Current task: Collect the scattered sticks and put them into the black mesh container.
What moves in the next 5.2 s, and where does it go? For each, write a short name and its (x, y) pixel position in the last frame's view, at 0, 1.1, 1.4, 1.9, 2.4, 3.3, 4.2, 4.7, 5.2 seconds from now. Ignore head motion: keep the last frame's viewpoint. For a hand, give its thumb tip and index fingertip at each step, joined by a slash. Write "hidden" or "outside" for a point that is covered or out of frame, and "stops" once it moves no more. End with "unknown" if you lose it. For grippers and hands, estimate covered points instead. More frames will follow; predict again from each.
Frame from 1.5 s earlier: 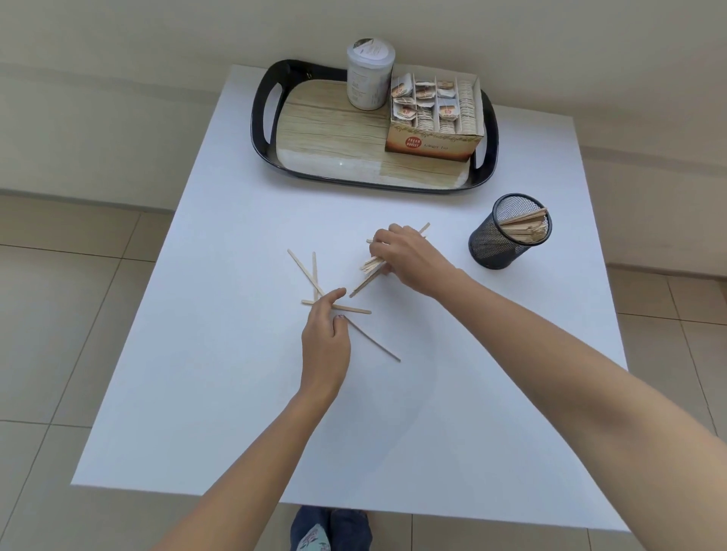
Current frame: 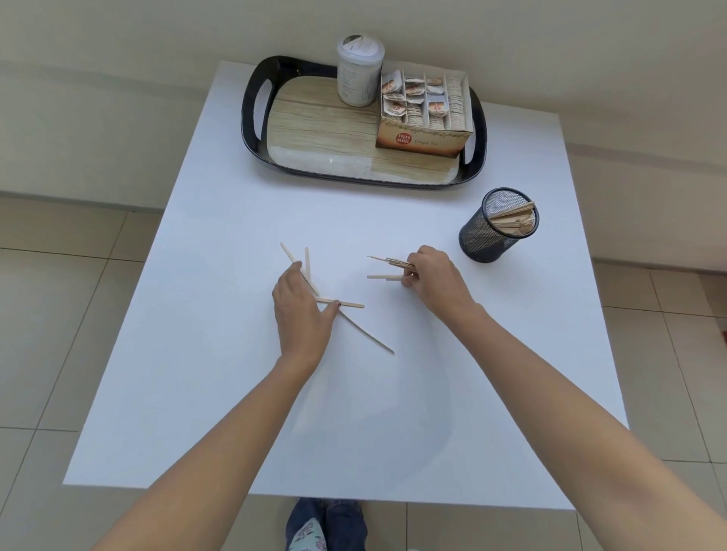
bunch of wooden sticks: (400, 268) (361, 319) (342, 283) (320, 302) (311, 254) (356, 277) (376, 296) (375, 300) (352, 296)
left hand: (336, 300)/(296, 262) (304, 298)/(298, 272) (283, 335)/(278, 306) (287, 343)/(269, 308) (274, 324)/(273, 301) (298, 300)/(310, 283) (379, 307)/(387, 281) (373, 300)/(394, 290) (339, 275)/(353, 283)
right hand: (411, 277)/(413, 272) (367, 324)/(372, 327) (350, 303)/(349, 305) (350, 312)/(335, 306) (307, 269)/(323, 268) (348, 281)/(347, 288) (369, 289)/(364, 309) (365, 293)/(349, 309) (380, 312)/(380, 302)

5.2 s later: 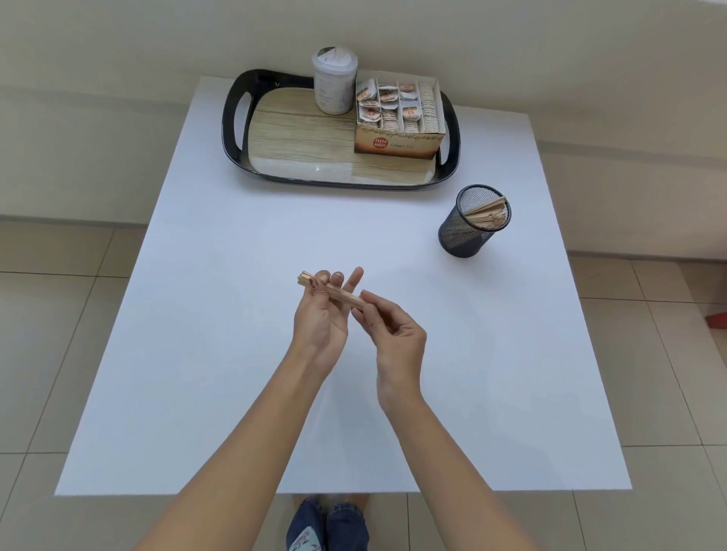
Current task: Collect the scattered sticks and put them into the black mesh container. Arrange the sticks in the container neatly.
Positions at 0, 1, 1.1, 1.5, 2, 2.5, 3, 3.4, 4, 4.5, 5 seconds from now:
black mesh container: (474, 222) (474, 222) (474, 222) (471, 221) (463, 229) (389, 241) (366, 212) (370, 213) (431, 187) (358, 226) (339, 231)
bunch of wooden sticks: (334, 293) (480, 209) (477, 211) hidden hidden hidden hidden hidden hidden hidden hidden
left hand: (321, 274)/(333, 281) (342, 298)/(359, 291) (341, 299)/(358, 292) (343, 296)/(359, 287) (353, 295)/(361, 275) (409, 286)/(367, 225) (390, 252)/(348, 188) (396, 255)/(357, 179) (344, 250)/(332, 207) (319, 198)/(359, 213) (321, 206)/(343, 212)
right hand: (362, 308)/(361, 298) (503, 203)/(489, 197) (496, 204)/(486, 201) (445, 223)/(502, 181) (445, 230)/(496, 189) (368, 257)/(414, 197) (357, 218)/(398, 159) (338, 250)/(397, 162) (376, 206)/(470, 166) (314, 264)/(394, 193) (345, 227)/(358, 223)

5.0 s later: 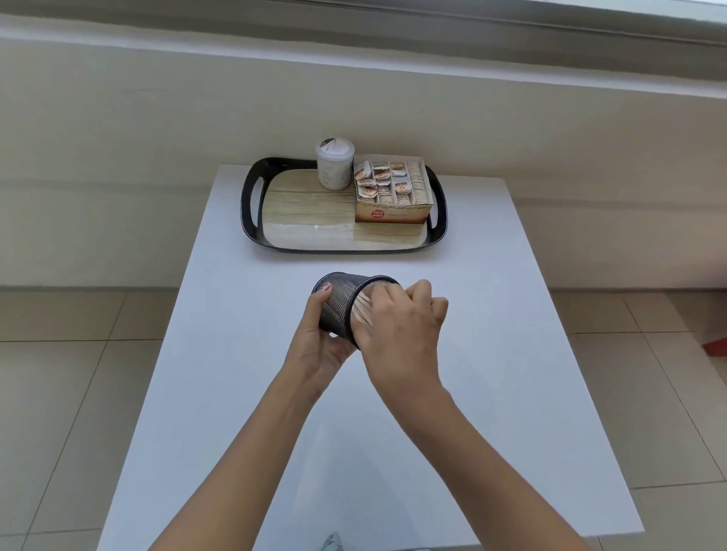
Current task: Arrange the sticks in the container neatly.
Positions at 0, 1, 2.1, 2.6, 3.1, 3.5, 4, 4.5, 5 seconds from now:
black mesh container: (352, 307) (351, 325) (351, 328) (347, 320) (362, 305) (350, 320) (339, 317) (335, 313) (337, 320)
left hand: (336, 286)/(353, 288) (339, 307)/(352, 312) (337, 307)/(357, 311) (322, 308)/(347, 313) (312, 295)/(345, 301) (316, 290)/(357, 302) (313, 288)/(348, 302) (311, 284)/(344, 296) (312, 293)/(348, 304)
right hand: (358, 304)/(367, 299) (377, 333)/(371, 318) (389, 352)/(362, 354) (396, 338)/(390, 282) (339, 340)/(390, 286) (326, 353)/(381, 294) (370, 344)/(333, 325) (366, 356)/(352, 350) (377, 369)/(338, 338)

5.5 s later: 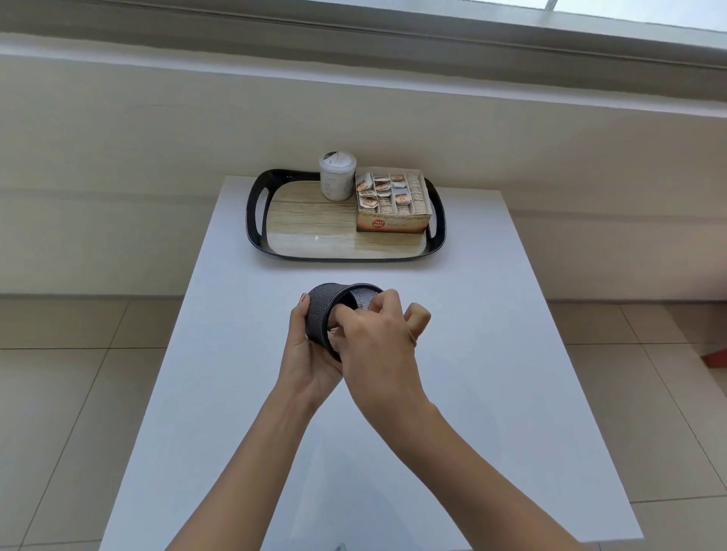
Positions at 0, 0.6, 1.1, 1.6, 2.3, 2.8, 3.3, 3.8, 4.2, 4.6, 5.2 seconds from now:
black mesh container: (340, 318) (336, 324) (349, 323) (338, 326) (347, 329) (344, 330) (342, 329) (346, 327) (354, 320) (367, 325) (366, 333)
left hand: (314, 295)/(352, 306) (310, 305)/(348, 306) (319, 293)/(354, 305) (310, 302)/(352, 314) (321, 298)/(354, 310) (312, 303)/(347, 310) (309, 308)/(341, 318) (316, 309)/(351, 318) (323, 308)/(356, 315) (341, 316)/(371, 326) (348, 308)/(370, 314)
right hand: (349, 340)/(337, 336) (399, 352)/(375, 294) (315, 355)/(331, 351) (325, 354)/(334, 367) (323, 359)/(345, 373) (397, 332)/(385, 314) (366, 362)/(364, 331) (378, 345)/(373, 316) (343, 369)/(393, 310) (352, 362)/(387, 302) (390, 320)/(381, 318)

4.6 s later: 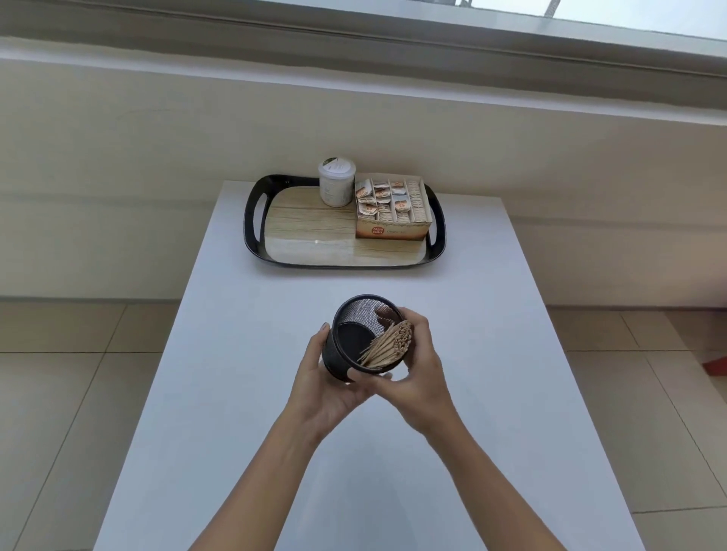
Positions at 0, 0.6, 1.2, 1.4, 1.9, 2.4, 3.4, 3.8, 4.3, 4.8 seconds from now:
black mesh container: (365, 337) (364, 346) (359, 346) (359, 346) (364, 350) (365, 353) (360, 344) (364, 346) (371, 336) (352, 315)
left hand: (338, 328)/(369, 337) (345, 320)/(368, 326) (342, 321)/(361, 325) (341, 320)/(359, 322) (348, 324)/(366, 330) (347, 329)/(362, 334) (332, 327)/(357, 334) (337, 329)/(361, 334) (368, 373)/(349, 305) (377, 344)/(333, 295)
right hand: (349, 377)/(385, 315) (388, 333)/(379, 331) (405, 328)/(405, 329) (401, 336)/(398, 330) (407, 345)/(398, 337) (411, 335)/(407, 336) (351, 381)/(399, 314) (339, 384)/(404, 308) (370, 367)/(393, 284) (347, 347)/(387, 272)

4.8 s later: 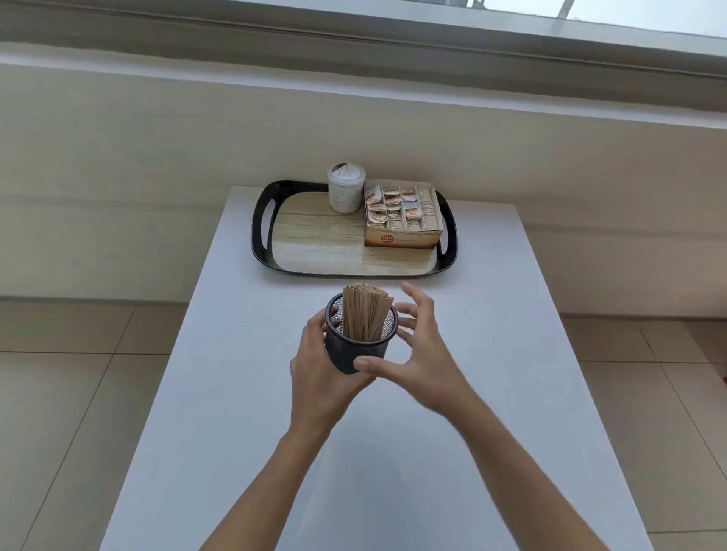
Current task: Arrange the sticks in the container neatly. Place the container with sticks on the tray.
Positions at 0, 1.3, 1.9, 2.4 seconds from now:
black mesh container: (360, 332) (343, 211) (342, 202) (341, 205)
left hand: (386, 363)/(341, 310) (340, 344)/(310, 318) (342, 350)/(315, 323) (342, 350)/(315, 323)
right hand: (354, 368)/(397, 288) (324, 215)/(368, 199) (325, 204)/(364, 192) (322, 211)/(362, 197)

